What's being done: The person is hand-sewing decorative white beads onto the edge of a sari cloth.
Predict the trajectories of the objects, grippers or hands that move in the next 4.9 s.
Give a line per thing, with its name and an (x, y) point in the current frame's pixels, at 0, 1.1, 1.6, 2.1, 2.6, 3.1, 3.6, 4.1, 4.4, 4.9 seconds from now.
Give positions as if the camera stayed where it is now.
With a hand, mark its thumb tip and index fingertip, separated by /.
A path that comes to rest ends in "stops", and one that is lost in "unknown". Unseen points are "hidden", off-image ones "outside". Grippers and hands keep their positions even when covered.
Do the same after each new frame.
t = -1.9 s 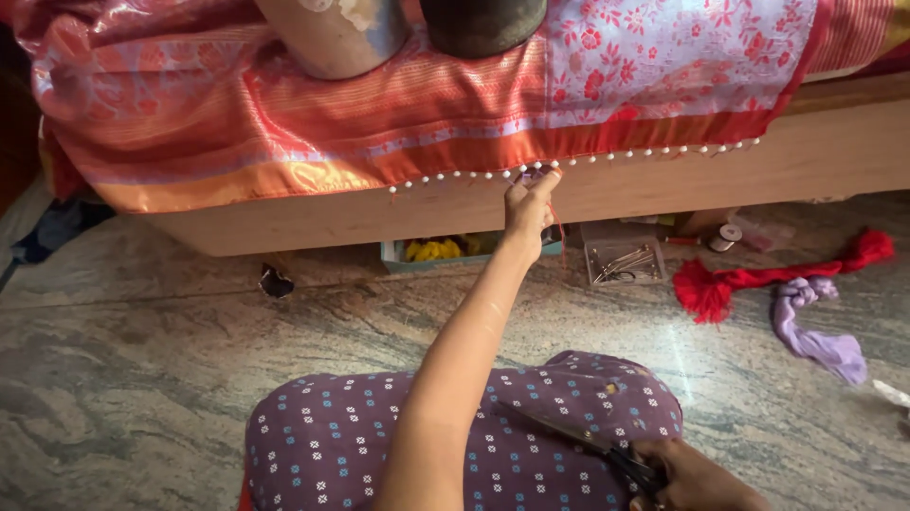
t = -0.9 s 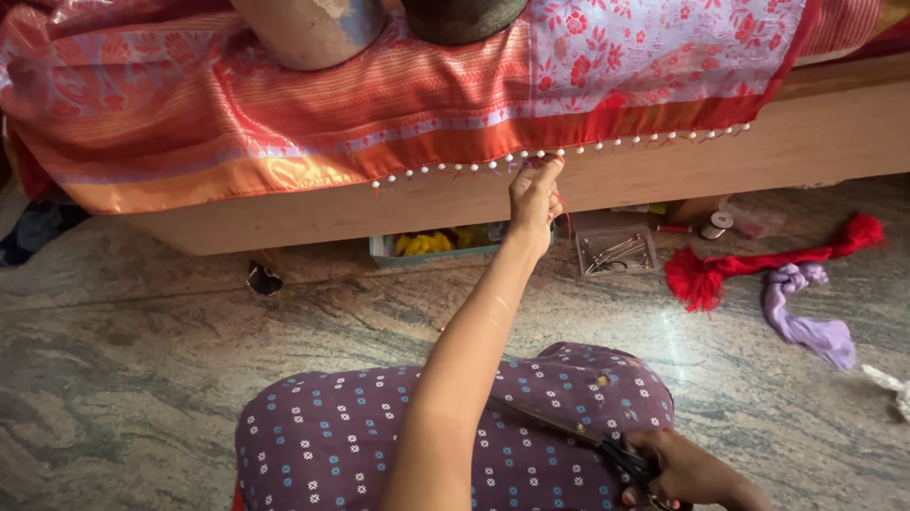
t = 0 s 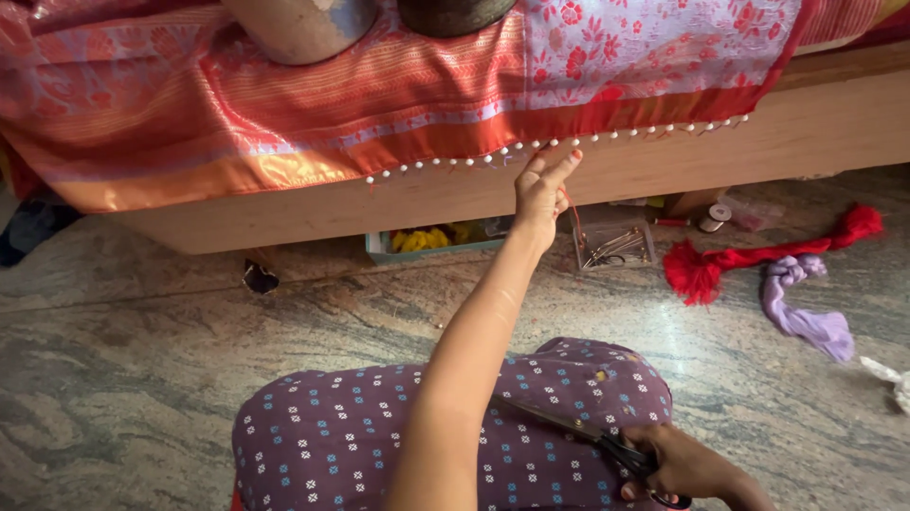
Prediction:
left hand: (575, 155)/(563, 142) (571, 156)/(569, 151) (575, 155)/(570, 160) (587, 151)/(576, 148) (581, 150)/(574, 158) (572, 148)/(566, 156) (577, 152)/(570, 148) (572, 147)/(571, 149) (572, 154)/(570, 153) (585, 169)/(588, 168)
right hand: (622, 497)/(638, 468) (617, 501)/(637, 473) (619, 501)/(638, 472) (617, 501)/(635, 468) (613, 499)/(636, 468) (611, 501)/(630, 468) (610, 502)/(631, 470) (611, 501)/(632, 469) (613, 505)/(630, 473) (632, 447)/(625, 432)

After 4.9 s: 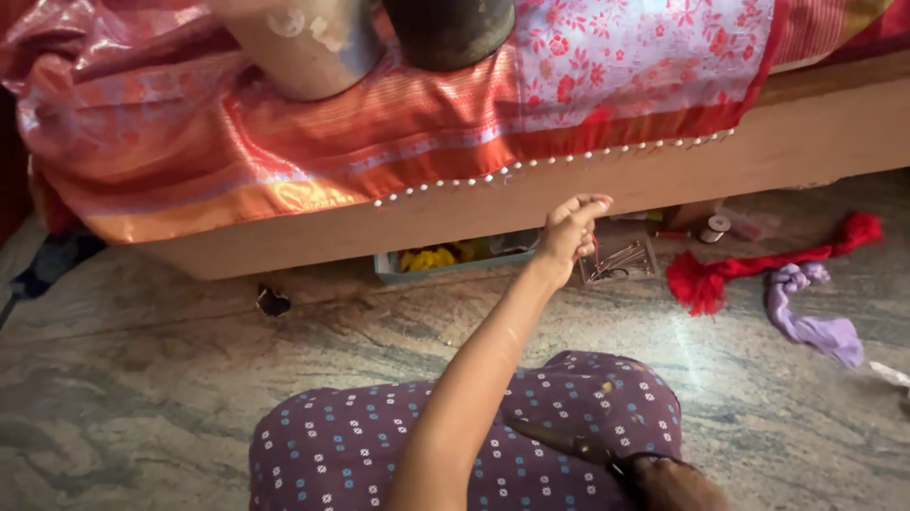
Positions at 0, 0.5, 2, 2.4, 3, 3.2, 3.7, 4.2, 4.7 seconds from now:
black-handled scissors: (586, 449) (570, 390) stops
length of red sewing thread: (596, 253) (558, 274) (473, 346) (472, 369) (481, 373) (484, 374) (475, 380) stops
left hand: (599, 205)/(602, 204) (557, 233)/(561, 232) (353, 348)/(352, 353) (400, 397)/(412, 387) (487, 485)/(499, 475) (483, 489)/(495, 482) (502, 510)/(509, 503) outside outside
right hand: (647, 486)/(639, 471) (575, 320)/(563, 309) (605, 319)/(604, 322) unknown

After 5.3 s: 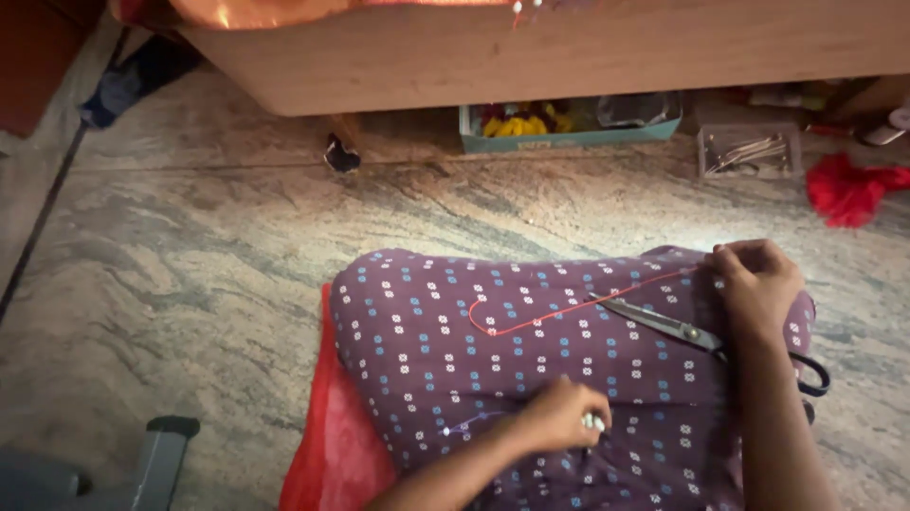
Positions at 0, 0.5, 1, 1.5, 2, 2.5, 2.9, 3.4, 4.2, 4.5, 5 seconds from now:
length of red sewing thread: (566, 309) (577, 300) (600, 296) (597, 294) (633, 278) (633, 277) (627, 294) (588, 318) stops
handful of loose white beads: (593, 422) (539, 333) (538, 318) (540, 315) (551, 305) (551, 299) (557, 291) (566, 287) (602, 405) (599, 401) (595, 416)
left hand: (593, 434)/(607, 424) (551, 313)/(555, 327) (541, 295)/(568, 301) (551, 291)/(569, 300) (528, 257)/(595, 263) (530, 269)/(597, 266) (571, 280)/(596, 255) (576, 284)/(599, 260) (615, 411)/(622, 413) (599, 401)/(607, 400) (592, 404)/(607, 399)
right hand: (723, 250)/(725, 253) (712, 243)/(717, 243) (714, 244)/(719, 244) (710, 237)/(716, 240) (712, 241)/(718, 244) (709, 241)/(714, 244) (709, 250)/(708, 261) (707, 308)/(706, 297) (743, 298)/(746, 301) (750, 312)/(758, 308) (738, 290)/(753, 287)

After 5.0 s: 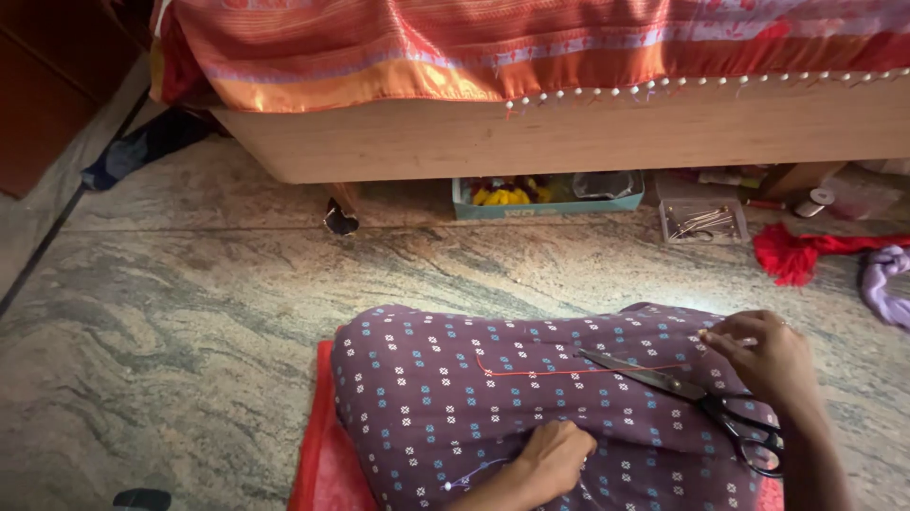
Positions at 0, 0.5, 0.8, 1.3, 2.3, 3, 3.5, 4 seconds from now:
length of red sewing thread: (572, 370) (527, 379) (641, 431) (589, 387) stops
left hand: (576, 456)/(590, 451) (636, 377)/(640, 352) (612, 434)/(616, 431) (484, 131)/(494, 126) (560, 162)/(566, 165) (564, 163)/(564, 166) (630, 127)/(627, 130) (615, 134)/(612, 133)
right hand: (705, 339)/(718, 336) (649, 359)/(650, 347) (668, 421)/(663, 414) (591, 232)/(587, 232) (571, 172)/(569, 170) (638, 130)/(638, 127) (635, 138)/(633, 137) (714, 141)/(710, 131)

